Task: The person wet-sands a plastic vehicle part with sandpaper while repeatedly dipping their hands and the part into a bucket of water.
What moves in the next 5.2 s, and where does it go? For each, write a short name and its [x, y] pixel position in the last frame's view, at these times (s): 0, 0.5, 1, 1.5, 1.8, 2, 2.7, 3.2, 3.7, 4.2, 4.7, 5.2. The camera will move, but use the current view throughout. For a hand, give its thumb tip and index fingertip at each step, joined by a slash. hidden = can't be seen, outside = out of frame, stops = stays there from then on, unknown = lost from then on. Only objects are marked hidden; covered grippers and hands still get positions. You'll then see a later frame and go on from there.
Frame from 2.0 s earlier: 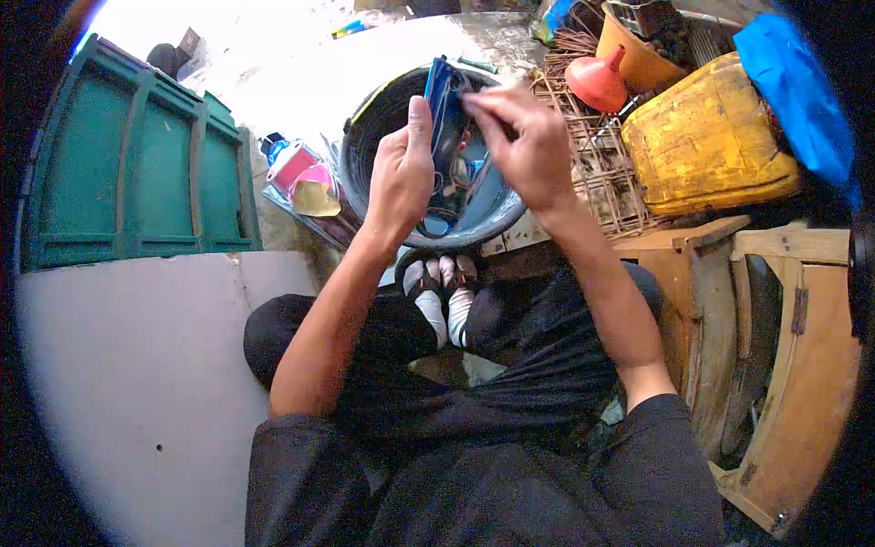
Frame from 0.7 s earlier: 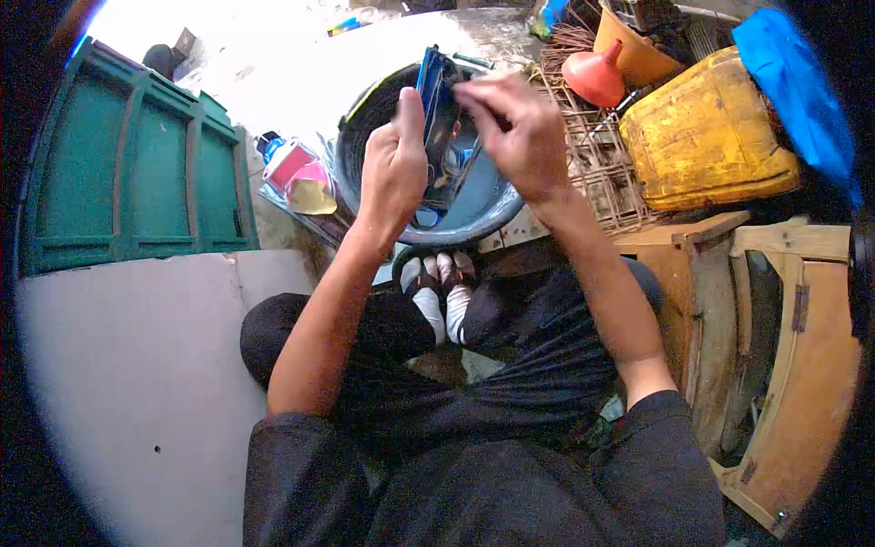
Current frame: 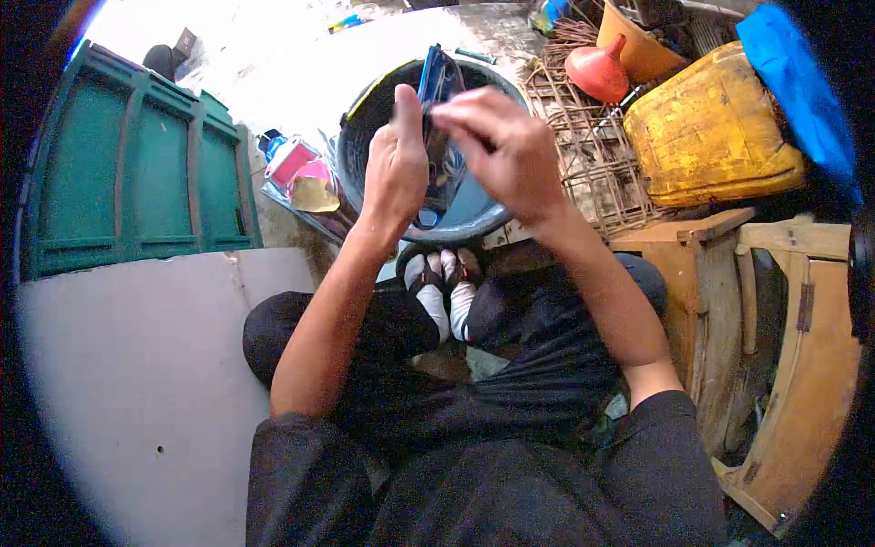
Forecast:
folded reddish-brown sandpaper: [431, 109] [433, 104] [460, 81] [446, 98] [442, 99] [427, 126] [443, 97] [446, 107] [464, 76] stops
left hand: [402, 87]/[442, 136] [404, 87]/[445, 129] [392, 82]/[445, 111] [387, 82]/[437, 118] [378, 81]/[436, 106] [378, 83]/[432, 107] [376, 81]/[433, 108] [387, 83]/[430, 114] [414, 86]/[428, 135] [422, 92]/[428, 138] [419, 89]/[432, 137] [411, 85]/[430, 132]
right hand: [447, 126]/[442, 109] [450, 120]/[446, 103] [464, 102]/[461, 87] [459, 112]/[452, 95] [455, 117]/[449, 100] [449, 133]/[440, 114] [461, 116]/[452, 97] [459, 118]/[455, 104] [470, 99]/[468, 85] [465, 106]/[460, 90] [469, 101]/[462, 85] [466, 95]/[461, 75]

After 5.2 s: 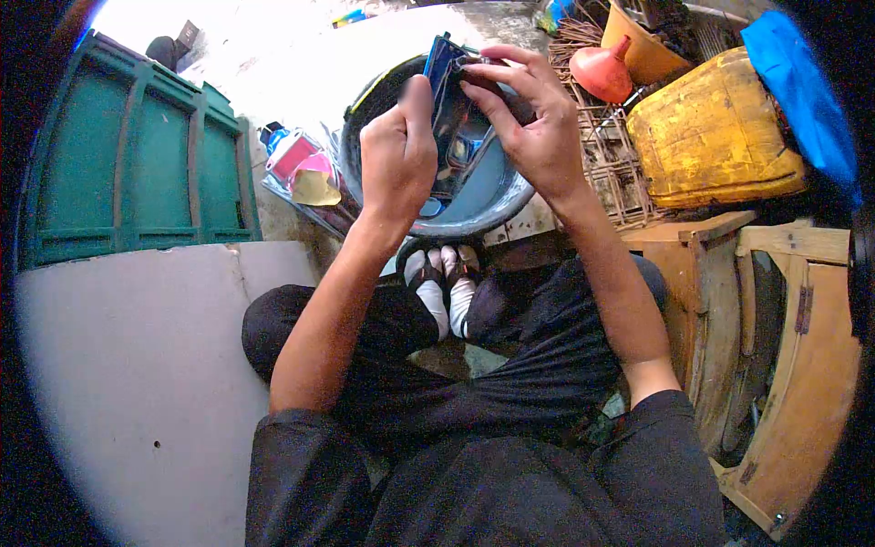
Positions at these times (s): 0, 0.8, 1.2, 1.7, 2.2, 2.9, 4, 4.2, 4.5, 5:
folded reddish-brown sandpaper: [469, 74] [482, 71] [468, 98] [464, 98] [460, 100] [467, 99] [474, 98] [489, 87] [465, 107] [474, 99]
left hand: [421, 78]/[437, 127] [418, 75]/[434, 127] [415, 75]/[434, 124] [413, 74]/[430, 129] [417, 75]/[428, 131] [416, 82]/[442, 109] [408, 75]/[452, 107] stops
right hand: [475, 90]/[471, 70] [482, 86]/[487, 52] [487, 114]/[466, 83] [498, 106]/[467, 81] [495, 108]/[465, 85] [495, 104]/[469, 79] [485, 104]/[471, 86] [489, 98]/[476, 80] [489, 105]/[471, 84] [493, 94]/[481, 75]

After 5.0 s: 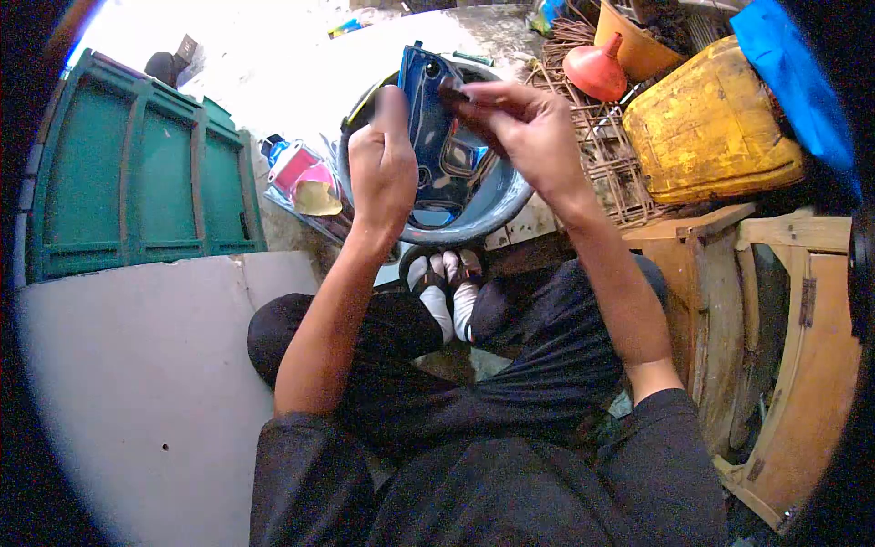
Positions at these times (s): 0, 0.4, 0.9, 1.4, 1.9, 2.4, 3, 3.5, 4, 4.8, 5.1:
folded reddish-brown sandpaper: [461, 107] [462, 99] [452, 96] [474, 91] [466, 91] [463, 90] [473, 95] [471, 93] [466, 94] [460, 96] [444, 115]
left hand: [394, 88]/[441, 112] [396, 89]/[442, 117] [392, 90]/[442, 114] [389, 87]/[443, 111] [386, 87]/[434, 109] [387, 86]/[436, 116] [384, 86]/[441, 116] [387, 89]/[438, 119] [392, 92]/[433, 132] [395, 91]/[439, 117] [391, 91]/[434, 124]
right hand: [480, 101]/[467, 82] [470, 109]/[460, 89] [477, 115]/[456, 95] [487, 107]/[466, 88] [483, 106]/[460, 88] [481, 103]/[463, 84] [482, 104]/[460, 87] [480, 108]/[460, 88] [477, 110]/[459, 91] [476, 118]/[452, 99] [471, 121]/[449, 102]

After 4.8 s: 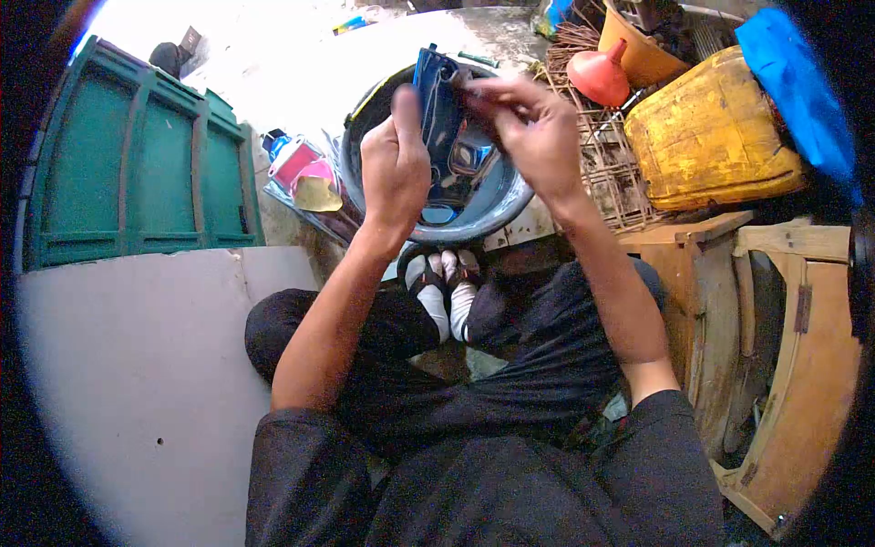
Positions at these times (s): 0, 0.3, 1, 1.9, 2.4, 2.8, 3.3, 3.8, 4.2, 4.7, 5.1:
glossy blue plastic vehicle part: [443, 138] [440, 140] [442, 144] [437, 145] [440, 149] [444, 150] [446, 149] [437, 150] [444, 147] [443, 160] [447, 164]
folded reddish-brown sandpaper: [468, 96] [451, 114] [475, 99] [444, 105] [458, 99] [484, 107] [483, 106] [453, 125] [475, 105] [449, 120] [461, 100]
right hand: [482, 119]/[459, 98] [477, 121]/[456, 101] [476, 106]/[469, 87] [482, 123]/[454, 97] [489, 104]/[465, 82] [485, 90]/[481, 75] [475, 92]/[473, 82] [459, 111]/[461, 96] [469, 98]/[473, 87] [459, 123]/[455, 110] [466, 118]/[457, 105]

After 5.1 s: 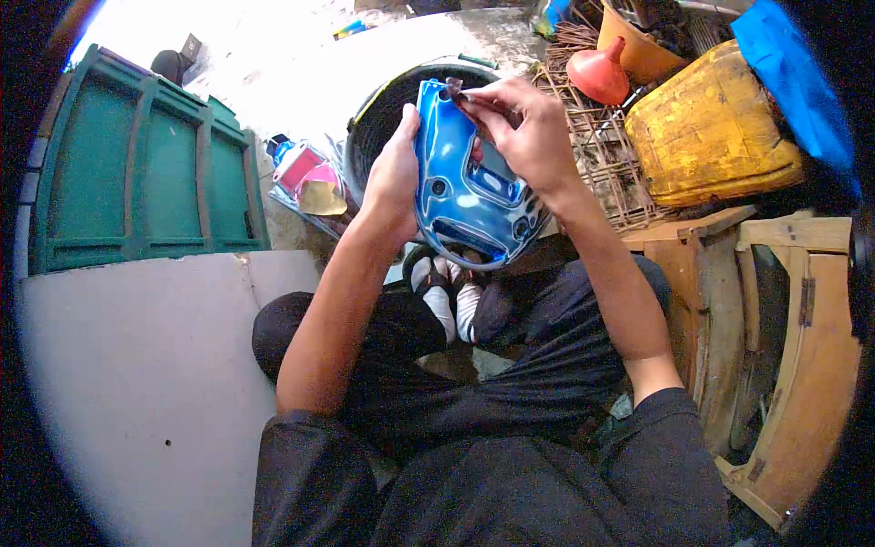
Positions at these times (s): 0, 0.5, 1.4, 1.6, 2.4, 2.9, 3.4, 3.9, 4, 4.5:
glossy blue plastic vehicle part: [450, 165] [441, 170] [412, 148] [408, 145] [393, 139] [441, 158] [448, 164] [457, 159] [453, 166] [454, 169]
folded reddish-brown sandpaper: [462, 103] [429, 152] [414, 190] [445, 143] [434, 155] [445, 126] [438, 117] [467, 91] [446, 119] [448, 104]
left hand: [410, 107]/[458, 122] [402, 103]/[451, 115] [354, 102]/[410, 101] [352, 108]/[405, 99] [338, 109]/[372, 87] [378, 106]/[440, 97] [396, 108]/[452, 108] [418, 99]/[469, 112] [415, 96]/[463, 111] [406, 99]/[469, 113]
right hand: [467, 120]/[458, 107] [453, 148]/[439, 136] [437, 179]/[419, 169] [454, 151]/[436, 138] [457, 154]/[439, 141] [457, 133]/[449, 116] [457, 117]/[440, 103] [479, 102]/[463, 85] [459, 123]/[444, 108] [459, 114]/[451, 100]

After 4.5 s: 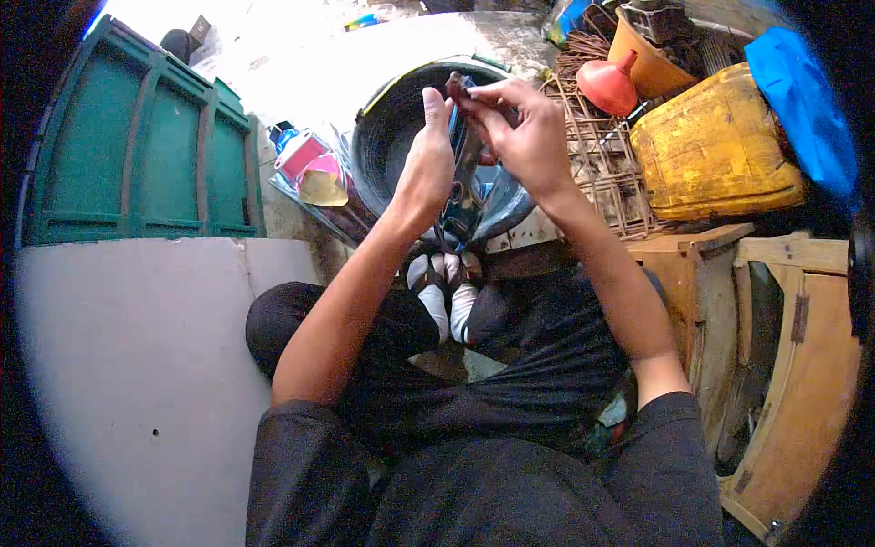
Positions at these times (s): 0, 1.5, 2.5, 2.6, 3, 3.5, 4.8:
glossy blue plastic vehicle part: [465, 167] [450, 180] [453, 181] [452, 180] [449, 182] [448, 194] [442, 190]
folded reddish-brown sandpaper: [465, 101] [466, 112] [480, 118] [473, 127] [462, 139] [458, 149] [447, 160]
right hand: [475, 112]/[468, 98] [472, 115]/[474, 100] [475, 108]/[481, 103] [471, 116]/[475, 112] [466, 119]/[470, 122] [461, 128]/[470, 131] [450, 130]/[460, 130]

